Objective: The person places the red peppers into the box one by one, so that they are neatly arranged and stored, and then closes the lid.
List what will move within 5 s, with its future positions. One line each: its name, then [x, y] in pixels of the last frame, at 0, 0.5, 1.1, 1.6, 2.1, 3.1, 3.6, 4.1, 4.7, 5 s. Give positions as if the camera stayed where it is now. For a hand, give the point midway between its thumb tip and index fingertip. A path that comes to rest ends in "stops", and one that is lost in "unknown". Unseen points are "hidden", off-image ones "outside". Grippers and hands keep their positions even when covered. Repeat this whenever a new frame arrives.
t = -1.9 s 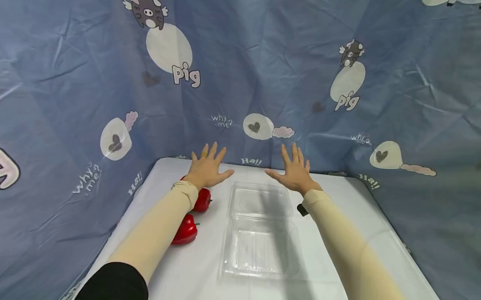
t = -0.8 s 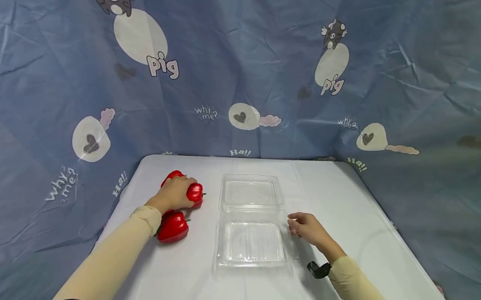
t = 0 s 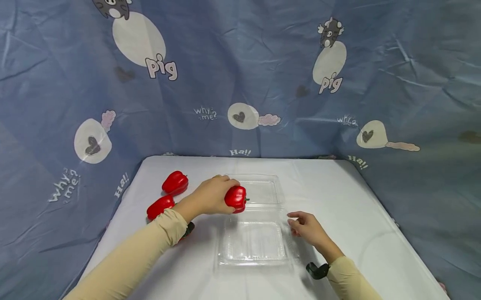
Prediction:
red bell pepper: [234, 199] [255, 211] [270, 221] [269, 223] [262, 222] stops
red bell pepper: [173, 226] [173, 226] [173, 226] [173, 226] [173, 226] [179, 224] [193, 212] [217, 208] [237, 217] [238, 218]
left hand: [232, 198] [252, 211] [268, 222] [268, 222] [248, 215] [181, 222] [196, 211] [220, 208] [239, 218] [240, 220]

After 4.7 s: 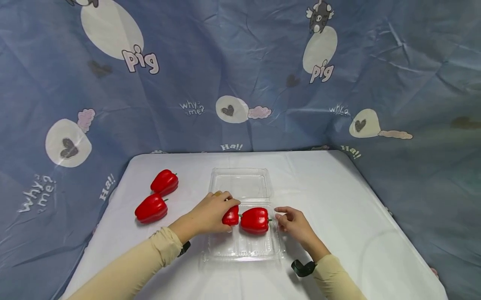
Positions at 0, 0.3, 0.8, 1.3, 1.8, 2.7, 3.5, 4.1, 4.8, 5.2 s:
red bell pepper: [151, 209] [151, 209] [151, 209] [151, 209] [153, 205] [172, 198] [236, 226] [257, 241] [258, 244] [257, 246]
left hand: [230, 216] [232, 218] [230, 219] [192, 202] [156, 203] [174, 197] [239, 229] [259, 244] [259, 250] [258, 252]

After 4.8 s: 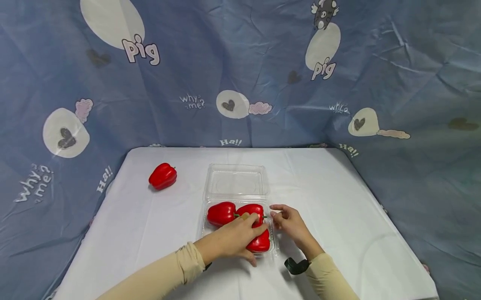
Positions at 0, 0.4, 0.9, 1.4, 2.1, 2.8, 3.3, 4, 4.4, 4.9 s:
red bell pepper: [163, 176] [163, 176] [163, 176] [163, 176] [163, 176] [166, 173] [167, 174] [179, 179] [198, 190] [218, 215]
left hand: [259, 245] [257, 247] [242, 227] [203, 194] [172, 178] [164, 171] [165, 174] [180, 177] [198, 190] [217, 215]

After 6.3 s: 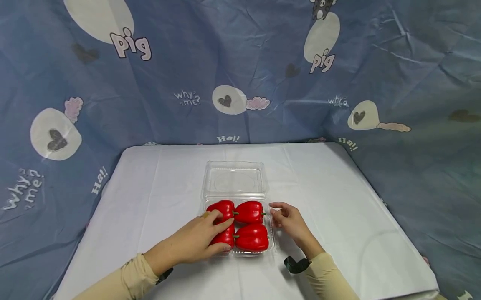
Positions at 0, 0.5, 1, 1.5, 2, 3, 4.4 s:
clear plastic box with hinged lid: [235, 178] [235, 178] [235, 178] [235, 178] [235, 171] [236, 209] [235, 225]
left hand: [227, 235] [228, 236] [212, 198] [200, 176] [201, 167] [185, 208] [195, 259]
right hand: [265, 209] [265, 209] [269, 197] [265, 174] [265, 165] [276, 203] [271, 250]

